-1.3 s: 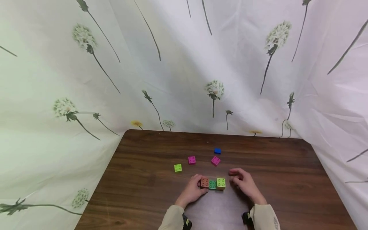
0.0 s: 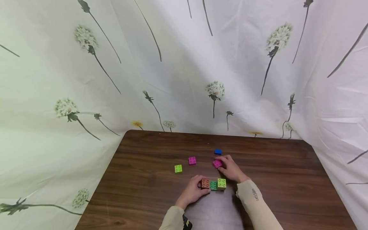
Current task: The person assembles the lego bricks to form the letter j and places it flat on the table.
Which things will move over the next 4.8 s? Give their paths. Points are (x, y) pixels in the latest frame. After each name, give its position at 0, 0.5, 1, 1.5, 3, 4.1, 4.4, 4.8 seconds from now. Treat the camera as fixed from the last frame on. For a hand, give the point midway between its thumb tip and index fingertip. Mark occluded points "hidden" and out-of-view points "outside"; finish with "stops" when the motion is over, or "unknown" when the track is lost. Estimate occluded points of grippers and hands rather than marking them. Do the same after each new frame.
magenta square brick: (217, 164) (218, 166) (219, 166) (220, 165) (224, 179) stops
right hand: (210, 163) (212, 167) (213, 168) (213, 166) (215, 181) (212, 180) stops

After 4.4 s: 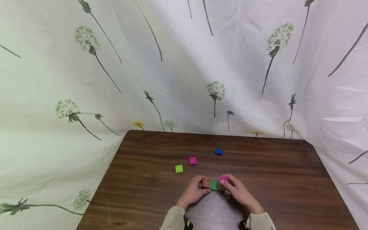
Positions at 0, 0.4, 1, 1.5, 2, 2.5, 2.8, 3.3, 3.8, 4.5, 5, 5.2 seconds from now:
left hand: (202, 185) (202, 185) (202, 185) (202, 185) (202, 185) (202, 185) (202, 185) (202, 184) (202, 185) (191, 180) (170, 167) (172, 168)

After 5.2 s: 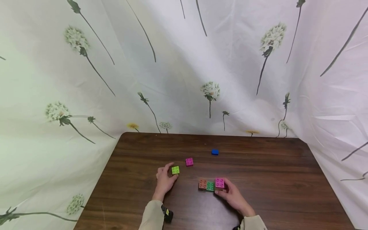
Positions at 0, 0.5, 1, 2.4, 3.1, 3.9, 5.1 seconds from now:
lime square brick: (175, 170) (176, 172) (176, 171) (215, 179) (218, 180) stops
left hand: (168, 169) (169, 172) (169, 172) (208, 179) (212, 180) stops

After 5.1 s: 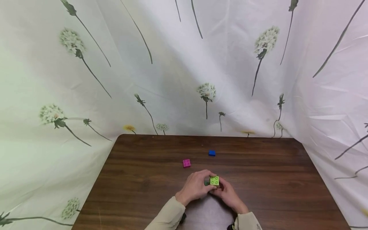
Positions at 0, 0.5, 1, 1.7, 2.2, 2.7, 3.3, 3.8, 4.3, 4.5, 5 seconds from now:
magenta square brick: (186, 164) (186, 164) (186, 164) (186, 164) (187, 163) (187, 164) (189, 166) (189, 167) (188, 168) (188, 168) (196, 167)
left hand: (209, 182) (209, 181) (209, 180) (179, 163) (179, 163) (180, 165) (182, 168) (182, 168) (182, 170) (182, 170) (191, 168)

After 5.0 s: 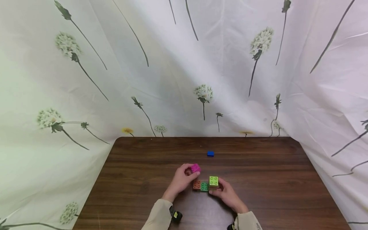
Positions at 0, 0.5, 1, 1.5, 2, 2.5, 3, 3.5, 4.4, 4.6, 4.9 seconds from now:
magenta square brick: (195, 168) (200, 167) (207, 171) (210, 175) (211, 178) (213, 179) stops
left hand: (190, 169) (196, 168) (202, 173) (205, 177) (206, 179) stops

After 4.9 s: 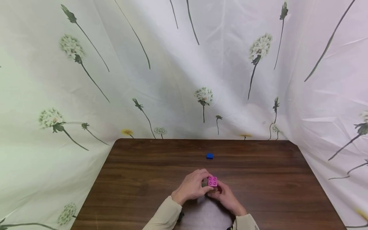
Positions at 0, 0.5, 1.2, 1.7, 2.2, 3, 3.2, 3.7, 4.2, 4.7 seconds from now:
lime square brick: hidden hidden hidden hidden hidden (213, 179) (213, 177) (213, 174) stops
magenta square brick: (213, 181) (212, 182) (212, 182) (213, 181) (212, 178) (213, 172) (213, 170) (213, 168) stops
left hand: (205, 183) (205, 184) (201, 186) (194, 189) stops
right hand: (200, 187) (200, 187) (200, 188) (200, 188) (202, 185) (204, 184) stops

